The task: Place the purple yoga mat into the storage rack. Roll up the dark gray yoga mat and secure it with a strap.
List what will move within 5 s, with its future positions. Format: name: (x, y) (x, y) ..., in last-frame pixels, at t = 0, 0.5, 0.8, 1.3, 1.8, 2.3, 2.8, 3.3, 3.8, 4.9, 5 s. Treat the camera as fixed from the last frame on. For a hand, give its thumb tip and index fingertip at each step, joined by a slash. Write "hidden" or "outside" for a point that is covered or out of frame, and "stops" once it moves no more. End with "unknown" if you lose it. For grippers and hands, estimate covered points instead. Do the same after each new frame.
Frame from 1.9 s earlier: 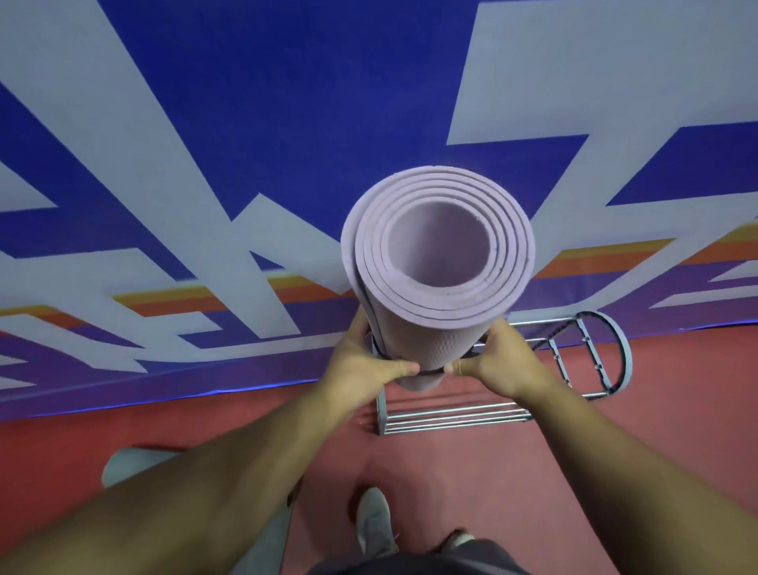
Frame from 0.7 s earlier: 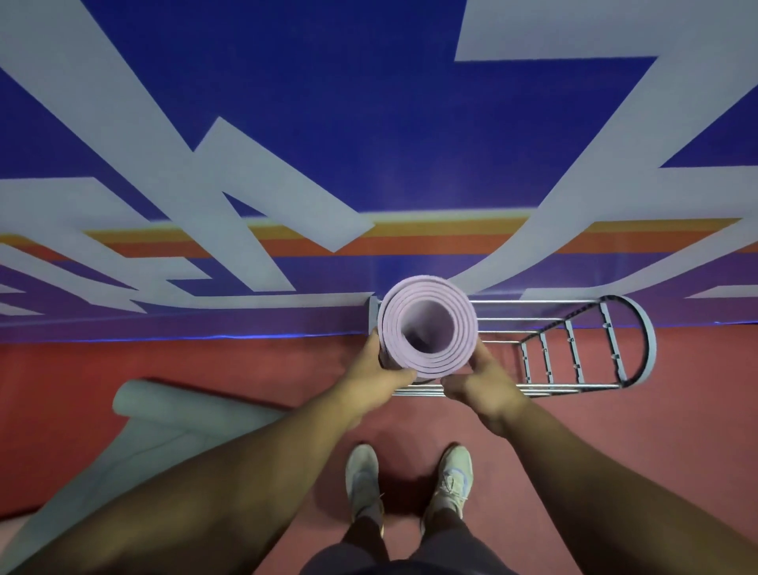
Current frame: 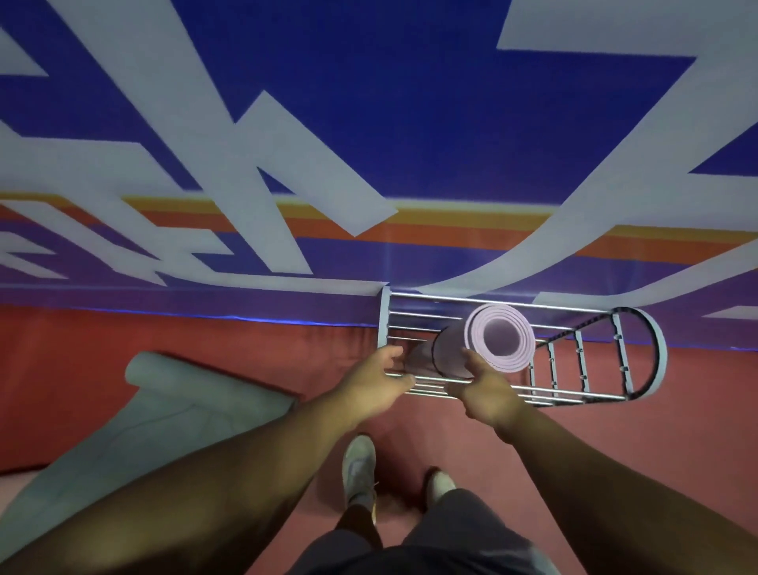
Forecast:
dark gray yoga mat: (142, 445) (142, 445) (142, 445) (142, 445) (142, 445) (142, 445) (142, 445) outside outside outside outside
left hand: (412, 376)/(401, 346) (339, 505)/(312, 475) outside outside outside outside outside outside outside outside outside
right hand: (446, 383)/(463, 345) (371, 479)/(359, 416) outside outside outside outside outside outside outside outside outside

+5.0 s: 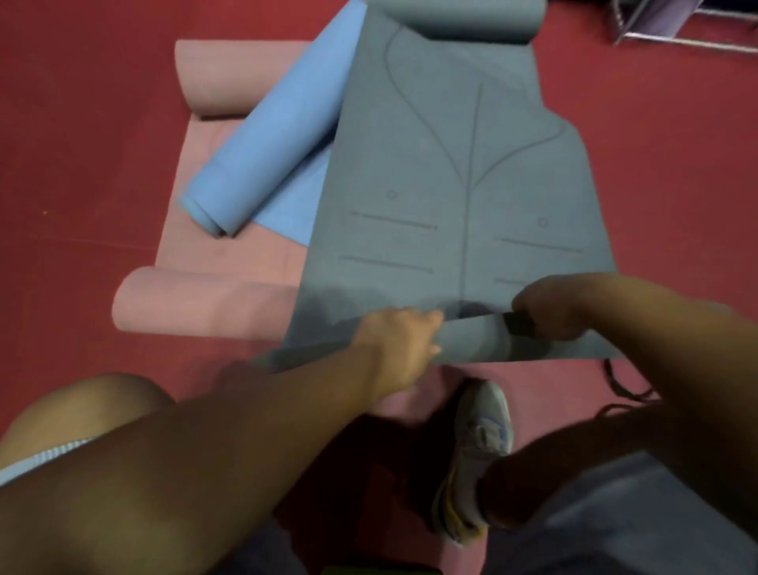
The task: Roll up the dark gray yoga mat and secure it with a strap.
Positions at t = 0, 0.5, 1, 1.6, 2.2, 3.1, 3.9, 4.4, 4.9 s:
dark gray yoga mat: (468, 178) (469, 175) (474, 184) (470, 195) (468, 203) (467, 211) (466, 215) (468, 222) (470, 232)
left hand: (439, 344)/(430, 323) (408, 288)/(413, 288) (460, 338)/(451, 304) (436, 338)/(426, 324) (451, 356)/(432, 339) (430, 371)/(442, 347) (426, 378)/(438, 350) (422, 371)/(438, 350) (416, 375)/(437, 352)
right hand: (538, 331)/(532, 332) (476, 320)/(469, 285) (507, 338)/(489, 328) (474, 334)/(469, 325) (457, 371)/(469, 328) (476, 378)/(463, 352) (452, 379)/(457, 335) (448, 385)/(455, 341) (456, 383)/(458, 346)

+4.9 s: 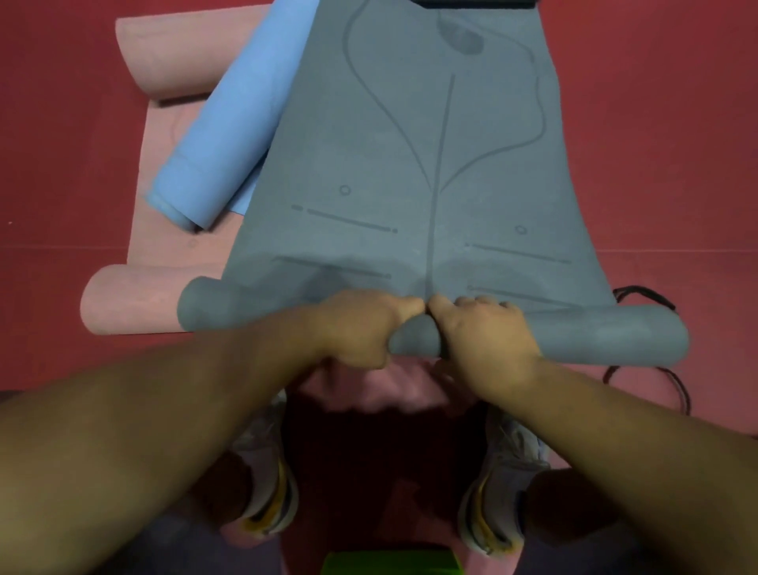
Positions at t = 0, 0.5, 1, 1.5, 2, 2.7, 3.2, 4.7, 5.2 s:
dark gray yoga mat: (435, 184) (450, 186) (473, 186) (493, 196) (495, 195) (520, 196) (524, 214) (542, 231) (545, 233)
left hand: (391, 351)/(412, 324) (399, 366)/(424, 330) (421, 358)/(432, 319) (459, 394)/(445, 333) (454, 369)/(466, 302) (463, 356)/(474, 299) (461, 378)/(483, 311) (467, 398)/(485, 329) (476, 409)/(476, 338)
right hand: (436, 355)/(434, 314) (440, 360)/(437, 314) (455, 359)/(451, 315) (467, 388)/(451, 340) (473, 374)/(476, 323) (481, 368)/(496, 313) (479, 398)/(492, 340) (496, 400)/(506, 341) (502, 407)/(506, 345)

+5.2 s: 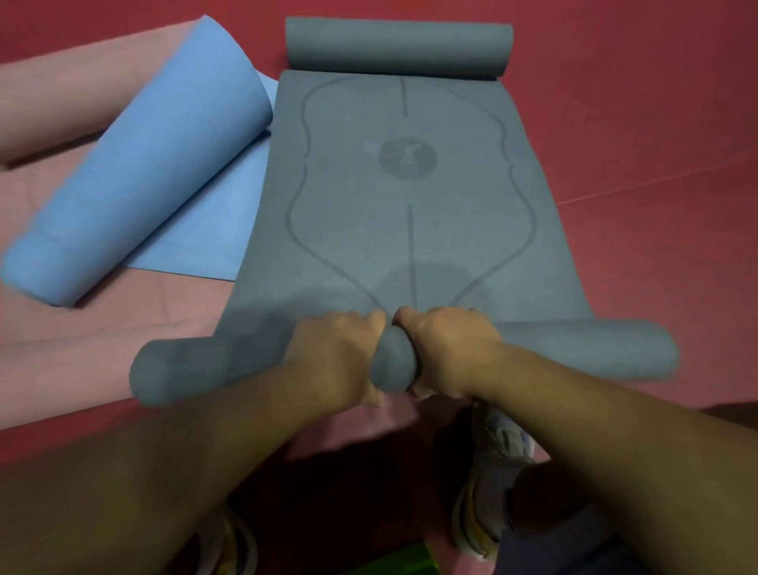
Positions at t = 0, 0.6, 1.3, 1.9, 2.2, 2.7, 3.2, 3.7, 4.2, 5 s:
dark gray yoga mat: (410, 216) (406, 220) (402, 234) (409, 237) (405, 242) (404, 242) (406, 257) (412, 251) (411, 249) (398, 260)
left hand: (389, 399)/(377, 330) (381, 398)/(367, 344) (371, 415)/(373, 354) (382, 419)/(381, 343) (371, 413)/(370, 358) (376, 402)/(367, 345) (377, 427)/(368, 362) (381, 405)/(374, 343) (376, 389)/(374, 327) (379, 437)/(389, 346)
right hand: (411, 389)/(404, 329) (402, 399)/(395, 328) (404, 414)/(392, 346) (409, 406)/(398, 344) (391, 424)/(388, 338) (401, 409)/(391, 332) (408, 434)/(392, 350) (399, 427)/(387, 344) (396, 412)/(387, 335) (415, 423)/(398, 356)

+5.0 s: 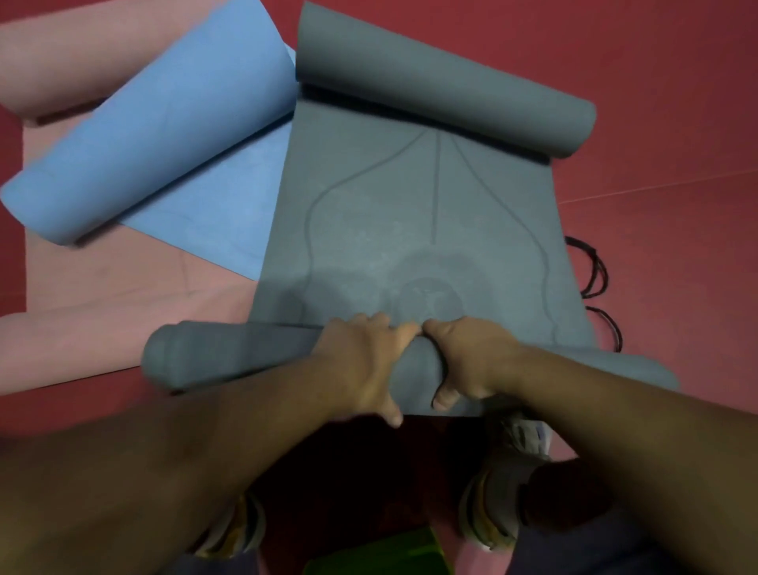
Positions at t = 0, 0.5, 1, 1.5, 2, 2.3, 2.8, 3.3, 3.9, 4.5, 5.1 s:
dark gray yoga mat: (429, 243) (410, 246) (413, 254) (412, 268) (416, 266) (431, 277) (427, 282) (426, 283) (431, 301) (438, 321) (452, 333)
left hand: (397, 422)/(412, 332) (394, 421)/(397, 348) (388, 417)/(396, 345) (379, 423)/(391, 354) (372, 415)/(392, 345) (383, 433)/(401, 350) (387, 419)/(399, 345) (390, 412)/(398, 343) (398, 428)/(394, 358) (384, 438)/(395, 351) (372, 432)/(390, 348)
right hand: (436, 412)/(420, 343) (437, 421)/(411, 350) (432, 417)/(406, 346) (435, 425)/(408, 343) (420, 426)/(402, 338) (436, 421)/(416, 355) (428, 416)/(411, 350) (425, 414)/(409, 350) (424, 423)/(407, 362) (425, 419)/(406, 358) (411, 422)/(398, 357)

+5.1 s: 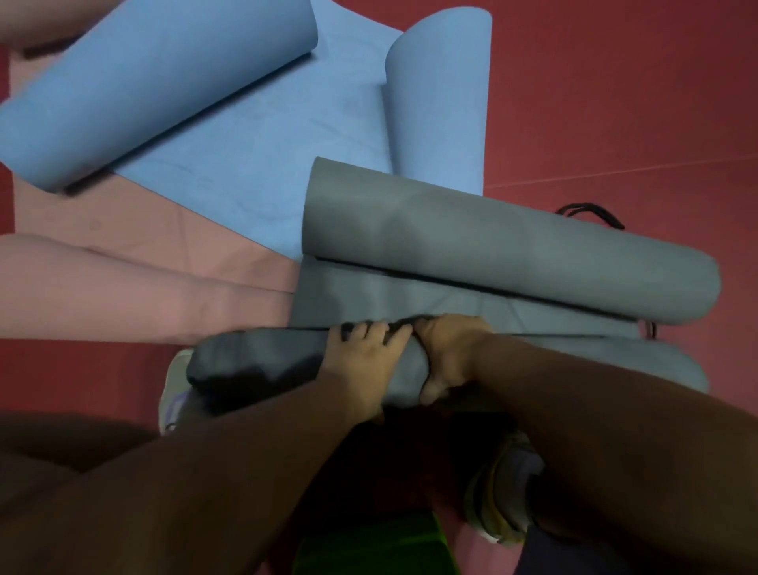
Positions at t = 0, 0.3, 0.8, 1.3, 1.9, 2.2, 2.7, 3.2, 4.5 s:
dark gray yoga mat: (474, 311) (456, 314) (461, 322) (458, 307) (460, 308) (441, 308) (449, 308) (454, 322) (459, 315)
left hand: (377, 413)/(403, 323) (383, 399)/(395, 338) (388, 412)/(405, 317) (392, 384)/(403, 322) (383, 399)/(402, 312) (379, 383)/(390, 328) (391, 390)/(409, 308) (381, 391)/(404, 326) (380, 383)/(398, 327)
right hand: (422, 405)/(411, 333) (410, 404)/(416, 300) (421, 404)/(415, 329) (425, 406)/(410, 313) (421, 399)/(419, 308) (422, 398)/(414, 307) (424, 389)/(420, 309) (422, 397)/(417, 324) (416, 398)/(402, 314)

